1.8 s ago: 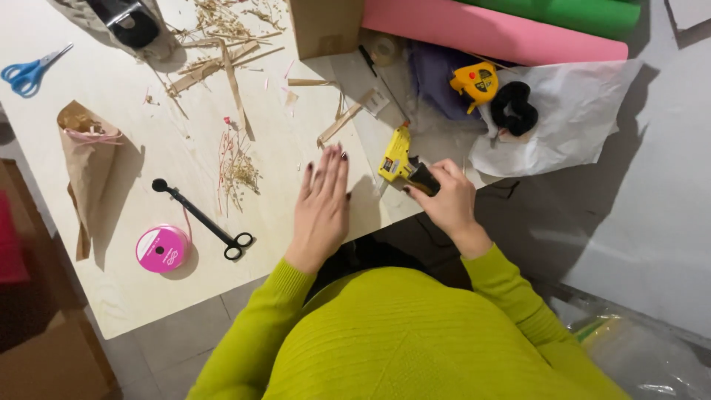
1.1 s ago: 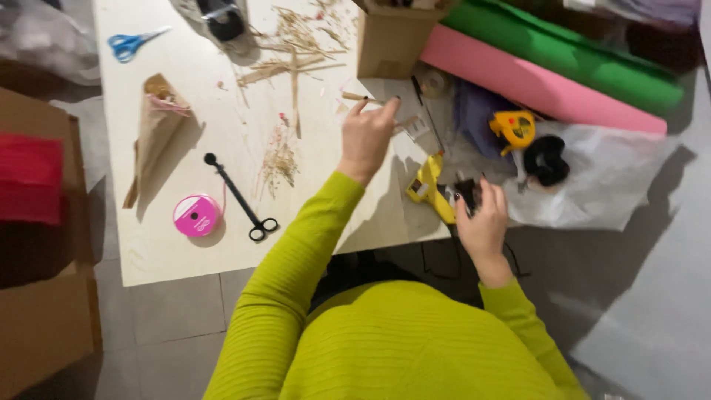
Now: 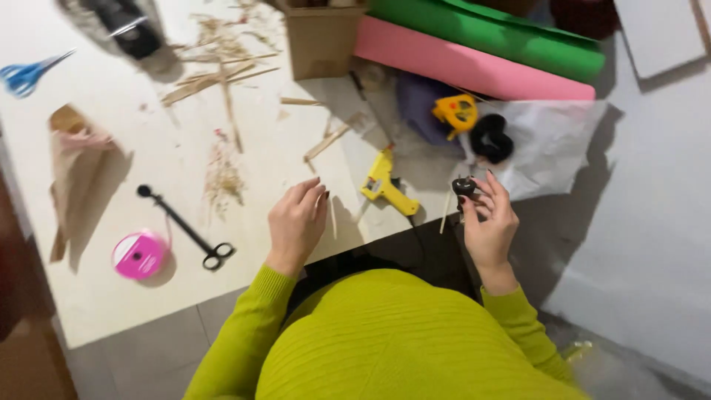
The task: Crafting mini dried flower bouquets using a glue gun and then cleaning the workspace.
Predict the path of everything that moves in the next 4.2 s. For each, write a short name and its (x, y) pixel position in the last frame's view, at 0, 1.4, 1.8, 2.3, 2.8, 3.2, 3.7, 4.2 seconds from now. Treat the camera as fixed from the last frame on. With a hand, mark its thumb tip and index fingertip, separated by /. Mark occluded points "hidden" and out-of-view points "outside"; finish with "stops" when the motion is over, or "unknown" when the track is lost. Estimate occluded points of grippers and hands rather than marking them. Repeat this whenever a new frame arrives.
black power plug with cord: (463, 187) (703, 321) (513, 41) (373, 74) (352, 83) stops
bundle of wooden sticks: (446, 211) (446, 211) (446, 211) (446, 211) (459, 210) (466, 210) (444, 171) (422, 153)
left hand: (324, 192)/(322, 186) (482, 346)/(527, 305) (409, 226)/(412, 224) (357, 224)/(349, 207) (353, 224)/(336, 196) (387, 224)/(383, 206) (414, 163)/(427, 163) (401, 155)/(416, 150)
right hand: (465, 196)/(487, 170) (666, 341)/(694, 289) (519, 33)/(526, 26) (367, 86)/(380, 66) (426, 165)/(431, 166) (452, 227)/(450, 225) (498, 122)/(498, 117) (492, 92)/(500, 91)

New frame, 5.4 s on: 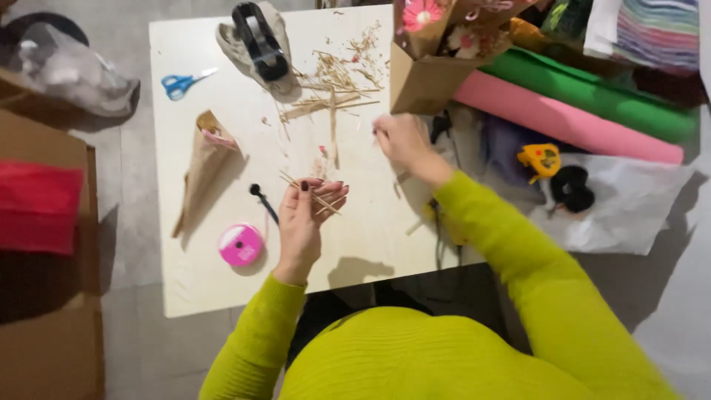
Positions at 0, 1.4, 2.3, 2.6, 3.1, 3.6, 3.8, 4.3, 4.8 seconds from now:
bundle of wooden sticks: (311, 194) (198, 49) (181, 45) (162, 44) (187, 63) (159, 78) (161, 86) (139, 67) (116, 37)
left hand: (303, 185)/(319, 183) (284, 118)/(290, 127) (276, 119)/(282, 120) (267, 120)/(273, 121) (303, 138)/(321, 141) (255, 133)/(265, 134) (253, 139)/(262, 141) (257, 138)/(266, 141) (260, 119)/(278, 120)
right hand: (376, 129)/(373, 125) (370, 98)/(369, 94) (378, 106)/(379, 87) (377, 111)/(377, 101) (365, 140)/(383, 141) (330, 95)/(326, 91) (316, 107)/(313, 101) (323, 103)/(322, 101) (314, 75)/(312, 72)

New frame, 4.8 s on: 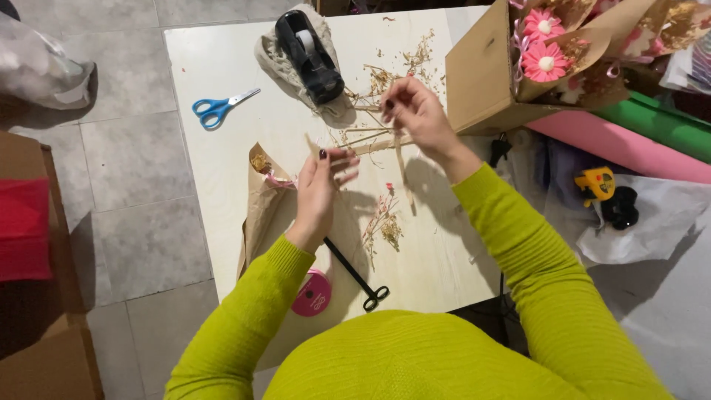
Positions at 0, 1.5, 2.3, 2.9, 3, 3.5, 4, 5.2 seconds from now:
bundle of wooden sticks: (318, 158) (315, 165) (293, 170) (282, 217) (287, 218) (331, 218) (306, 228) (321, 233)
left hand: (323, 153)/(342, 152) (316, 153)/(331, 154) (295, 161)/(314, 156) (291, 215)/(300, 215) (296, 216)/(306, 215) (334, 207)/(341, 197) (307, 219)/(319, 207) (324, 225)/(335, 218)
right hand: (388, 103)/(387, 100) (375, 135)/(374, 130) (427, 151)/(421, 147) (336, 167)/(345, 167) (341, 166)/(347, 168) (368, 246)/(372, 244) (379, 105)/(374, 76) (435, 218)/(442, 199)

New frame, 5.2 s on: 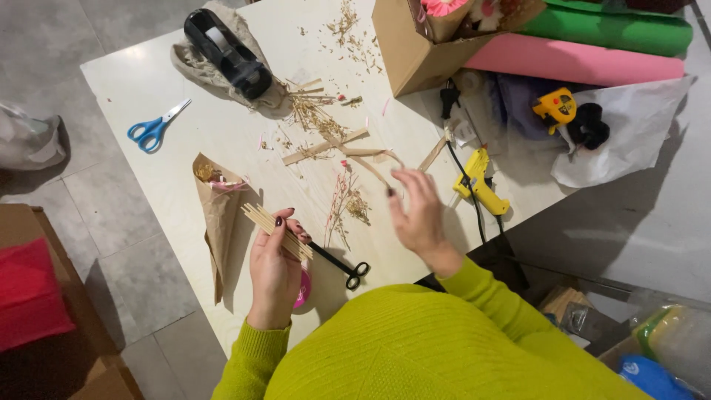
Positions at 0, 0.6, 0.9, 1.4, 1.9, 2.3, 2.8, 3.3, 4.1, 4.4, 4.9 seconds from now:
bundle of wooden sticks: (278, 231) (281, 237) (281, 239) (275, 244) (273, 242) (270, 243) (266, 224) (366, 258) (393, 296) (413, 298) (412, 299)
small beige dried sprig: hidden hidden hidden (325, 129) (320, 130) (327, 124) (368, 131) (405, 235) (422, 271) (424, 276) (423, 264)
folded kraft paper strip: (434, 153) (418, 157) (390, 185) stops
left hand: (279, 222)/(289, 213) (282, 227)/(292, 219) (282, 229)/(291, 219) (277, 236)/(286, 225) (271, 234)/(286, 215) (270, 236)/(282, 222) (286, 225)/(293, 221) (401, 260)/(395, 251) (408, 286)/(402, 286) (417, 294)/(409, 290) (417, 294)/(409, 292)
right hand: (391, 192)/(395, 171) (422, 179)/(415, 164) (434, 167)/(435, 147) (364, 100)/(361, 79) (341, 134)/(343, 126) (348, 122)/(350, 120) (387, 137)/(387, 134) (421, 242)/(419, 241) (427, 259)/(426, 258) (456, 248)/(452, 240) (428, 276)/(440, 274)

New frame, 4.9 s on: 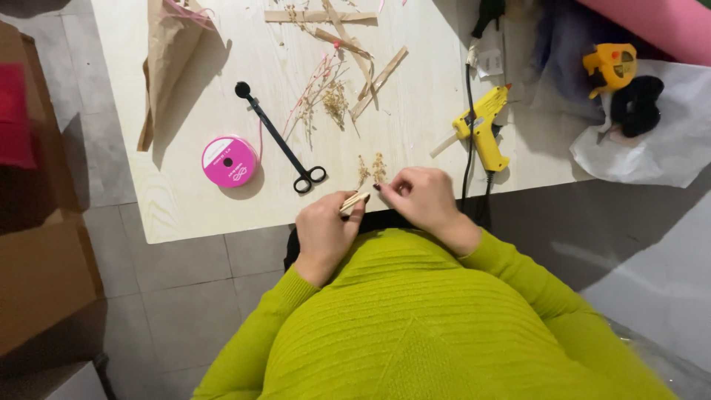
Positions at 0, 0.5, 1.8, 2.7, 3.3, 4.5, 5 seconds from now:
bundle of wooden sticks: (353, 202) (311, 186) (282, 129) (283, 156) (274, 150) (223, 151) (215, 150)
pink dried flower sprig: (315, 83) (315, 83) (331, 91) (330, 89) (456, 102) (428, 129) (428, 129)
beige dried flower bunch: (334, 101) (345, 108) hidden hidden (382, 162) stops
small beige dried sprig: (378, 169) hidden hidden hidden (411, 160) stops
left hand: (360, 199)/(352, 194) (307, 186)/(308, 168) (305, 143)/(311, 144) (304, 163)/(303, 161) (296, 154)/(295, 156) (243, 155)/(249, 151) (237, 153)/(243, 151)
right hand: (381, 187)/(395, 190) (339, 133)/(350, 129) (348, 145)/(346, 147) (346, 147)/(355, 147) (444, 163)/(451, 163) outside outside

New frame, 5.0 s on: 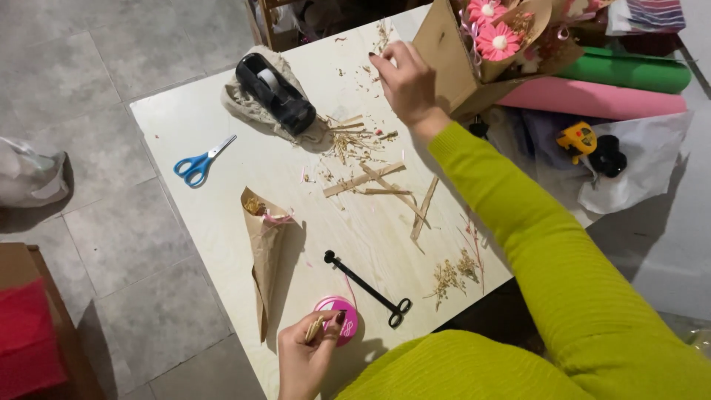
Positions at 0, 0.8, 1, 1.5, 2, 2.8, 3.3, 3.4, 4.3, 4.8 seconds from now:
bundle of wooden sticks: (315, 327) (382, 325) (373, 326) (338, 333) (327, 328) (337, 339) (358, 347) (362, 350) (333, 342) (341, 333)
small pink flower bud: (379, 132) (379, 132) (379, 132) (378, 136) (377, 130) (430, 163) (475, 191) (475, 224) hidden hidden
left hand: (336, 323)/(338, 317) (404, 323)/(405, 318) (396, 324)/(397, 320) (357, 330)/(361, 321) (347, 322)/(347, 311) (360, 328)/(361, 324) (381, 338)/(381, 336) (386, 341)/(386, 338) (354, 336)/(354, 328) (361, 328)/(363, 318)
right hand: (377, 64)/(373, 60) (497, 262)/(494, 256) (512, 265)/(504, 257) (385, 138)/(381, 131) (377, 135)/(381, 128) (406, 114)/(408, 117) (491, 198)/(491, 198) (487, 228)/(487, 228) (409, 148)/(413, 138) (446, 172)/(444, 173)

